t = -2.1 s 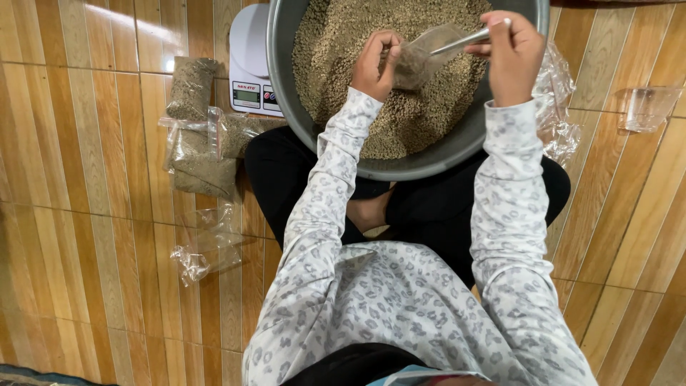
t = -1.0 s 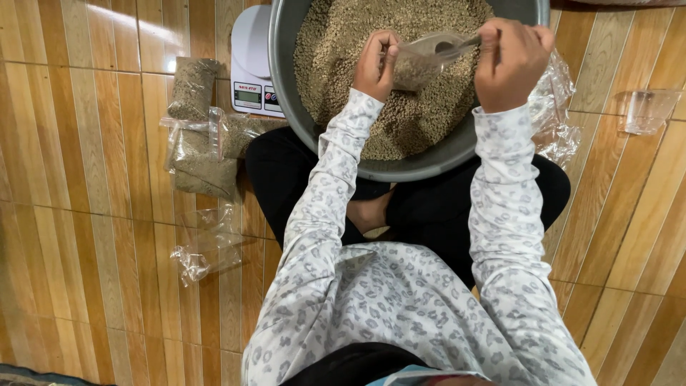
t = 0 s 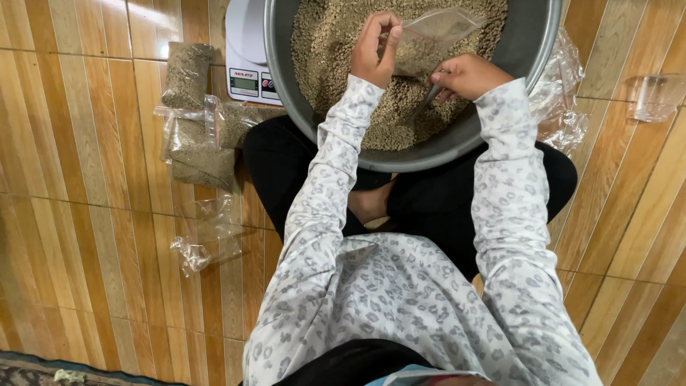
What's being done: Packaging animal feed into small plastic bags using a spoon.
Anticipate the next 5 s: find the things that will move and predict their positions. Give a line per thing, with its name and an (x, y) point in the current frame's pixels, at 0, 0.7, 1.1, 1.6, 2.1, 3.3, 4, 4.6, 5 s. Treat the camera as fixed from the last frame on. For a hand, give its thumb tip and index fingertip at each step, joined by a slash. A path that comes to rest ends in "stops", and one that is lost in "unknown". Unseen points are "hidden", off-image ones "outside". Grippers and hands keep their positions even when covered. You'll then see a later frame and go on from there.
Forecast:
metal spoon: (424, 102) (421, 97) (492, 61) (515, 16) (431, 48) (436, 106) (424, 109) (484, 66) (514, 31)
right hand: (437, 80)/(433, 87) (444, 61)/(433, 64) (560, 10)/(544, 7) outside (428, 34)/(430, 36) (456, 98)/(447, 97) (448, 94)/(435, 98) (547, 55)/(533, 52) (573, 37)/(562, 31)

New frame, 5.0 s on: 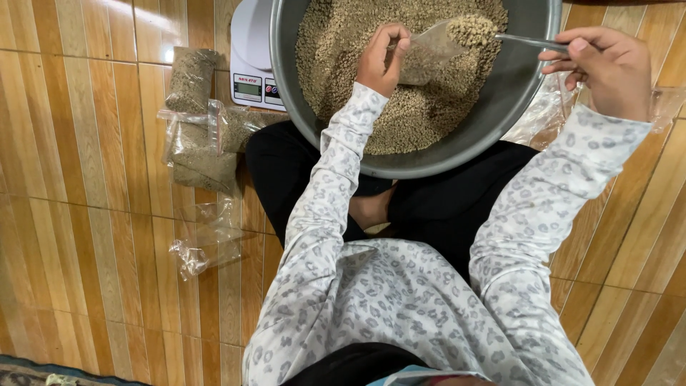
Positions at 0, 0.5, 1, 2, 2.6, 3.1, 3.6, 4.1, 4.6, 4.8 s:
metal spoon: (514, 38) (449, 47) (459, 58) (444, 96) (407, 111) (398, 104) (466, 79) (514, 23) (457, 45) (428, 53)
right hand: (573, 44)/(562, 38) (460, 40)/(461, 36) (486, 21)/(482, 36) (475, 43)/(469, 49) (426, 90)/(418, 95) (426, 86)/(416, 89) (520, 50)/(509, 47) (589, 20)/(583, 10) (486, 29)/(485, 22) (432, 42)/(431, 41)

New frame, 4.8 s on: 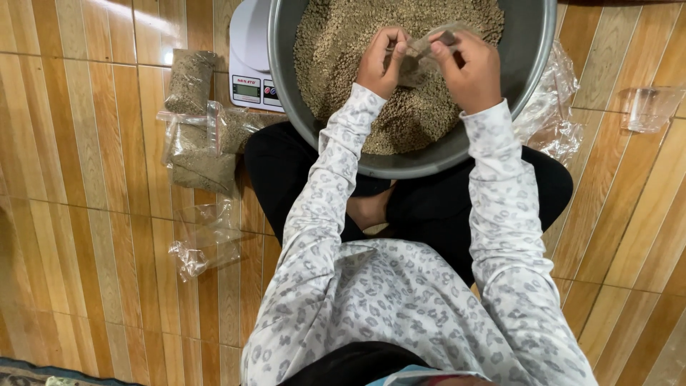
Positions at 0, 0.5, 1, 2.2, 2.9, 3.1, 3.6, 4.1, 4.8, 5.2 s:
metal spoon: (427, 54) (533, 31) (455, 90) (459, 80) (477, 30) (432, 48) (441, 56) (478, 91) (391, 113) (401, 115)
small clear plastic bag with feed: (420, 56) (427, 57) (433, 53) (433, 51) (431, 48) (423, 56) (426, 55) (430, 51) stops
right hand: (430, 43)/(430, 42) (603, 32)/(582, 20) (468, 68)/(469, 74) (502, 37)/(490, 46) (519, 8)/(505, 14) (451, 31)/(446, 33) (455, 33)/(450, 44) (512, 34)/(501, 51) (410, 90)/(401, 102) (419, 83)/(412, 99)

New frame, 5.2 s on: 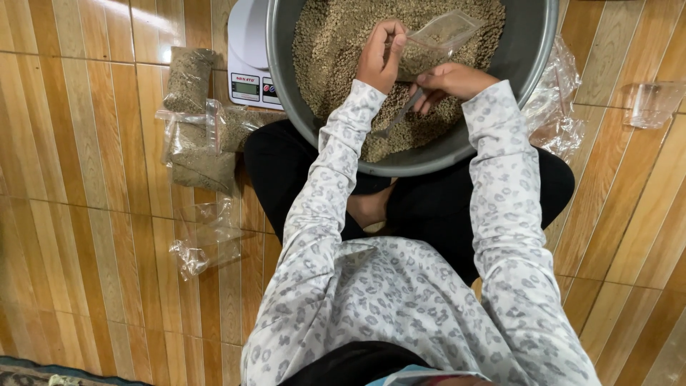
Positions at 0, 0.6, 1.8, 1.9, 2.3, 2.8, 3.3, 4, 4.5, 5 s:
metal spoon: (401, 113) (503, 43) (494, 72) (468, 75) (439, 84) (429, 91) (479, 68) (523, 26) (446, 43) (442, 52)
small clear plastic bag with feed: (433, 44) (429, 48) (431, 48) (430, 48) (430, 47) (432, 46) (432, 47) (425, 57) stops
left hand: (404, 34)/(407, 33) (404, 36)/(406, 38) (402, 36)/(404, 37) (401, 34)/(403, 39) (402, 33)/(404, 36) (404, 36)/(405, 32) (405, 37)/(400, 31) (404, 44)/(398, 40) (399, 42)/(393, 39) (397, 40)/(392, 40)
right hand: (419, 80)/(412, 97) outside/(563, 17) (531, 46)/(522, 54) (496, 54)/(489, 55) (459, 64)/(452, 68) (447, 70)/(438, 78) (535, 23)/(517, 35) outside/(583, 8) (470, 23)/(467, 26) (457, 27)/(458, 37)

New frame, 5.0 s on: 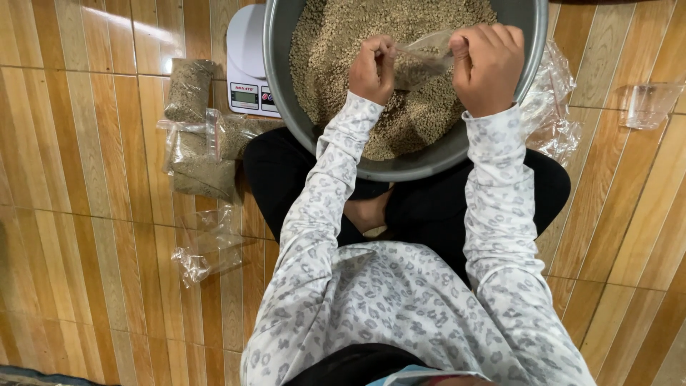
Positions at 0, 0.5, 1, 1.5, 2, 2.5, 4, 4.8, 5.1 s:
metal spoon: (437, 58) (493, 42) (441, 97) (416, 110) (451, 87) (511, 27) (445, 92) (423, 99) (450, 88)
right hand: (451, 33)/(452, 42) (564, 33)/(537, 29) (459, 66)/(454, 78) (430, 83)/(425, 91) (490, 33)/(477, 56) (601, 2)/(567, 10) (459, 68)/(453, 74) (435, 71)/(428, 85) (485, 37)/(474, 54)

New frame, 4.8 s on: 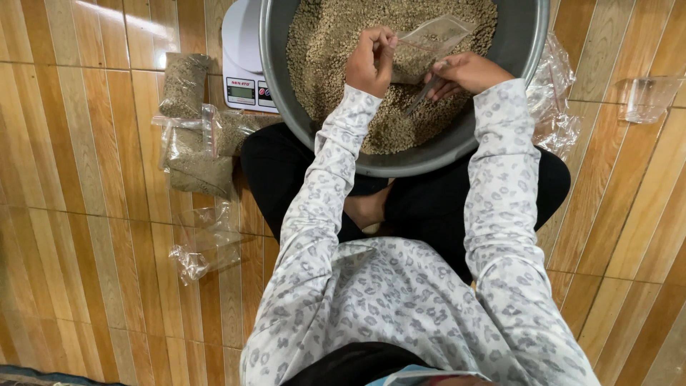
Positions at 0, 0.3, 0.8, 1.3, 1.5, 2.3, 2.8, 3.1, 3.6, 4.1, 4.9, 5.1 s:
metal spoon: (421, 95) (449, 84) (507, 27) (448, 34) (468, 34) outside outside outside outside (510, 26) (468, 43) (450, 42)
small clear plastic bag with feed: (428, 48) (425, 50) (419, 54) (424, 50) (424, 51) (432, 61) (430, 59) (428, 58) (427, 56) (419, 62) (422, 62) (426, 62)
left hand: (395, 38)/(390, 38) (395, 38)/(391, 40) (397, 41)/(392, 44) (395, 43)/(391, 44) (395, 43)/(390, 45) (402, 54)/(389, 55) (403, 52)/(388, 55) (401, 48)/(388, 54) (398, 45)/(390, 51) (397, 45)/(390, 52) (393, 53)/(390, 56) (395, 52)/(390, 58)
right hand: (434, 67)/(427, 81) (485, 32)/(474, 50) outside/(562, 8) (477, 14)/(469, 19) (494, 20)/(481, 25) outside (464, 2)/outside outside outside outside/(561, 2) (485, 11)/(483, 27) (478, 14)/(465, 25)

